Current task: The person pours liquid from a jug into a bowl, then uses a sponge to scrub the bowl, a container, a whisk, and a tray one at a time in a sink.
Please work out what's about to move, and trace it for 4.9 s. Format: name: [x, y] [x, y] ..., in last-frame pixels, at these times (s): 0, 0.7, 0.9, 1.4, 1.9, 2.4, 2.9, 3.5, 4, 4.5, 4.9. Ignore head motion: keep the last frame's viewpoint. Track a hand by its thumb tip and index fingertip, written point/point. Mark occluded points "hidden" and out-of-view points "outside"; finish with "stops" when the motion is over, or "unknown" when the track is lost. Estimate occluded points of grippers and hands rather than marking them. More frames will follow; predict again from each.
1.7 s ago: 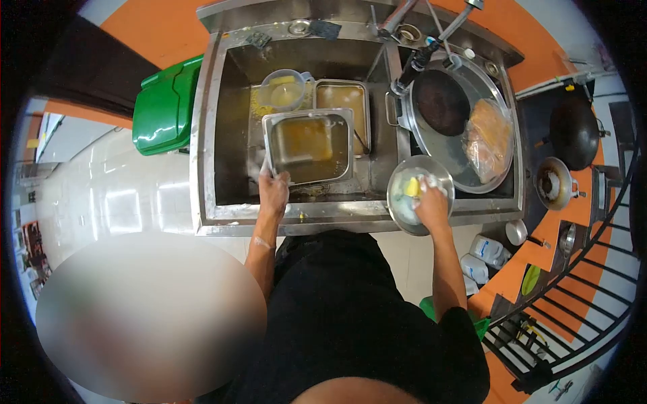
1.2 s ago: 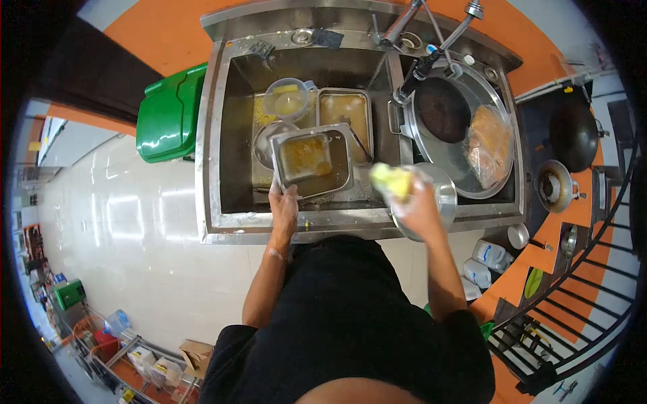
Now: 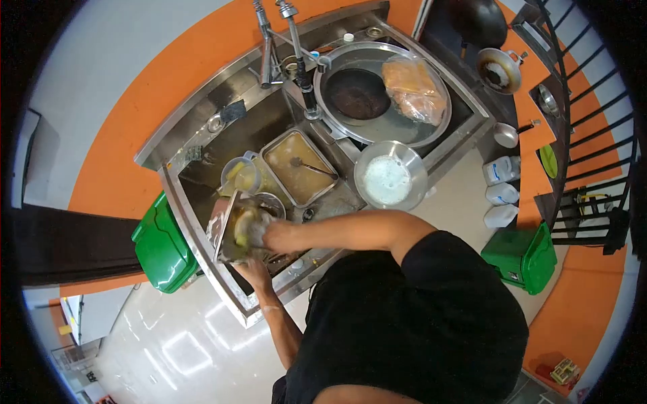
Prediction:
yellow sponge: [246, 228] [248, 217] [248, 218] [261, 234] [254, 253] [284, 244] [273, 249] [278, 248] [301, 237] [266, 245] [243, 215]
square steel container: [239, 227] [240, 215] [240, 217] [248, 229] [257, 224] [262, 237] [285, 255] [290, 257] [286, 261] [269, 260] [271, 247]
left hand: [249, 247]/[240, 239] [248, 248]/[241, 241] [246, 246]/[236, 233] [255, 241]/[250, 236] [260, 253]/[267, 238] [267, 266]/[253, 251] [280, 284]/[274, 272] [281, 284]/[273, 275] [281, 282]/[259, 273] [281, 277]/[279, 269] [259, 258]/[259, 253]
right hand: [276, 245]/[275, 242] [269, 231]/[257, 230] [268, 227]/[258, 228] [284, 251]/[273, 244] [286, 262]/[275, 257] [300, 247]/[294, 239] [288, 262]/[287, 260] [297, 261]/[293, 259] [306, 261]/[309, 255] [264, 254]/[265, 240] [245, 227]/[235, 219]

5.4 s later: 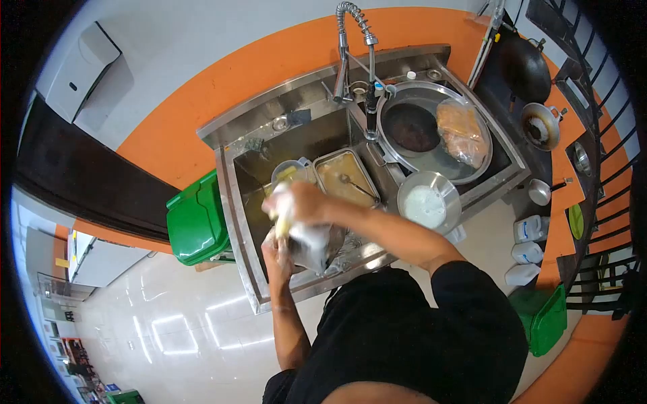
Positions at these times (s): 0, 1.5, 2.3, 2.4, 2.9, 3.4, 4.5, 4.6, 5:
yellow sponge: [282, 210] [286, 224] [293, 185] [276, 211] [322, 189] [347, 208] [421, 208] [423, 203] [403, 180]
square steel container: [308, 240] [307, 221] [298, 227] [299, 230] [288, 209] [306, 197] [299, 219] stops
steel wire whisk: [339, 249] [339, 249] [339, 249] [339, 249] [339, 249] [339, 249] [339, 249] [339, 249] [346, 206]
left hand: [283, 236]/[286, 232] [280, 225]/[279, 225] [273, 219]/[275, 223] [271, 225]/[272, 218] [281, 228]/[274, 217] [333, 229]/[328, 208] [328, 258]/[332, 250] [330, 262]/[332, 255] [341, 223]/[336, 211]
right hand: [280, 205]/[272, 199] [290, 223]/[285, 209] [290, 195]/[284, 182] [281, 209]/[275, 197] [310, 200]/[313, 180] [331, 181]/[317, 185] [420, 218]/[429, 196] [420, 214]/[429, 195] [394, 187]/[403, 164]

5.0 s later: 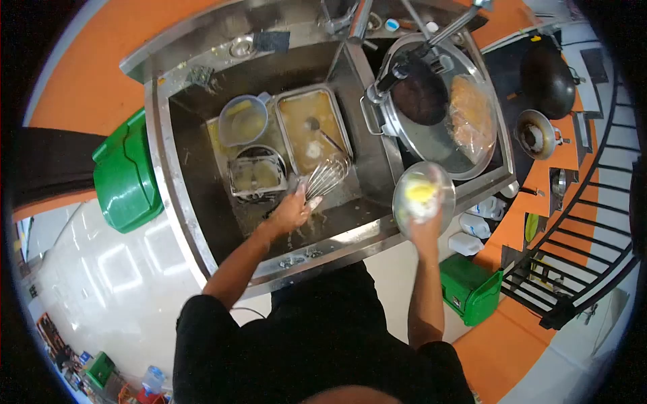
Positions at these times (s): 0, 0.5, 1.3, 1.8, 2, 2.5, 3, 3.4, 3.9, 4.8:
yellow sponge: [420, 193] [297, 175] [316, 117] [306, 144] [281, 207] [339, 194] [281, 235] [292, 213] [290, 232] [319, 111]
steel wire whisk: [321, 182] [299, 183] [283, 171] [265, 160] [273, 138] [277, 145] [208, 126] [229, 153] [188, 169] [308, 177]
left hand: [314, 205]/[307, 184] [317, 206]/[312, 191] [305, 213]/[292, 193] [267, 196]/[292, 179] [280, 186]/[281, 166] [252, 190]/[299, 181] [265, 155]/[269, 160] [258, 142]/[253, 136] [243, 211]/[239, 182] [312, 210]/[306, 196]
right hand: [406, 199]/[425, 172] [292, 185]/[310, 146] [291, 150]/[302, 110] [279, 158]/[287, 113] [281, 188]/[307, 138] [305, 180]/[341, 127] [284, 225]/[281, 198] [275, 222]/[283, 193] [272, 255]/[271, 234] [298, 140]/[301, 112]

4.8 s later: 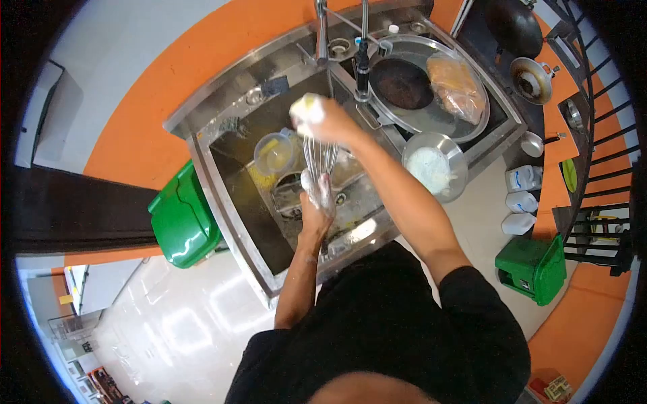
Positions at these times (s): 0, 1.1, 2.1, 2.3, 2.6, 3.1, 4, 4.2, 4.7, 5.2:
yellow sponge: [306, 108] [423, 159] [417, 147] [343, 169] [323, 169] [328, 172] [318, 179] [319, 171] [315, 184] [316, 190]
steel wire whisk: [319, 162] [287, 199] [295, 185] stops
dark-handled metal spoon: hidden [329, 207] [344, 205] [331, 198] [323, 210] [323, 201] [312, 216] [315, 206] [300, 187] [294, 173]
left hand: [325, 179]/[321, 175] [282, 207]/[281, 205] [341, 212]/[341, 209] [334, 204]/[336, 201] [324, 217]/[322, 216] [325, 202]/[319, 187] [303, 179]/[313, 165] [314, 179]/[312, 163] [297, 173]/[306, 167] [282, 156]/[288, 153]
right hand: [297, 129]/[297, 113] [413, 169]/[427, 145] [405, 154]/[410, 143] [341, 176]/[341, 159] [318, 181]/[320, 174] [322, 163]/[326, 150] [306, 185]/[307, 171] [312, 179]/[318, 167] [308, 187]/[307, 178] [317, 204]/[311, 192]

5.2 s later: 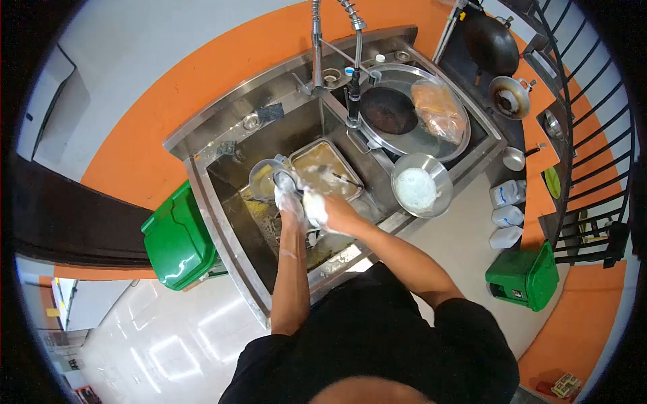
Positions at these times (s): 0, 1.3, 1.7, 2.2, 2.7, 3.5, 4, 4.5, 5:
yellow sponge: [313, 208] [312, 199] [320, 226] [351, 223] [347, 187] [404, 196] [418, 181] [375, 172] [323, 177]
dark-handled metal spoon: [293, 192] [298, 191] [290, 207] [258, 195] [284, 223] hidden hidden hidden hidden
long-handled metal spoon: [344, 179] [344, 179] [344, 179] [344, 179] [344, 179] [330, 198] [334, 193] [339, 202] [305, 214]
left hand: [282, 175]/[288, 173] [295, 181]/[292, 174] [273, 184]/[275, 183] [242, 168]/[244, 167] [289, 225]/[285, 224] [335, 204]/[329, 200] [341, 192]/[341, 194] [341, 201]/[346, 201] [313, 219]/[313, 213]
right hand: [315, 221]/[309, 210] [310, 203]/[310, 188] [318, 230]/[308, 214] [347, 229]/[341, 219] [348, 188]/[349, 189] [393, 199]/[397, 185] [413, 203]/[411, 180] [370, 179]/[368, 161] [313, 180]/[308, 171]

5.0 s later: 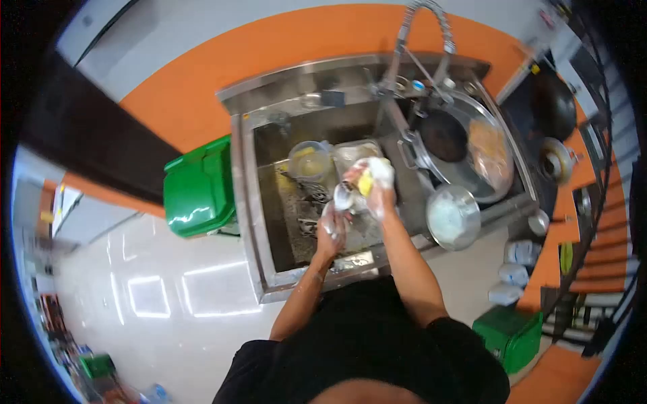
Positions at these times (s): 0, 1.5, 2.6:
yellow sponge: [369, 179] [363, 196] [327, 187]
long-handled metal spoon: [339, 207] [345, 217] [342, 231]
left hand: [346, 214]/[347, 209] [341, 216]/[348, 218] [326, 199]/[341, 201]
right hand: [358, 178]/[356, 168] [369, 188]/[364, 187] [333, 199]/[334, 187]

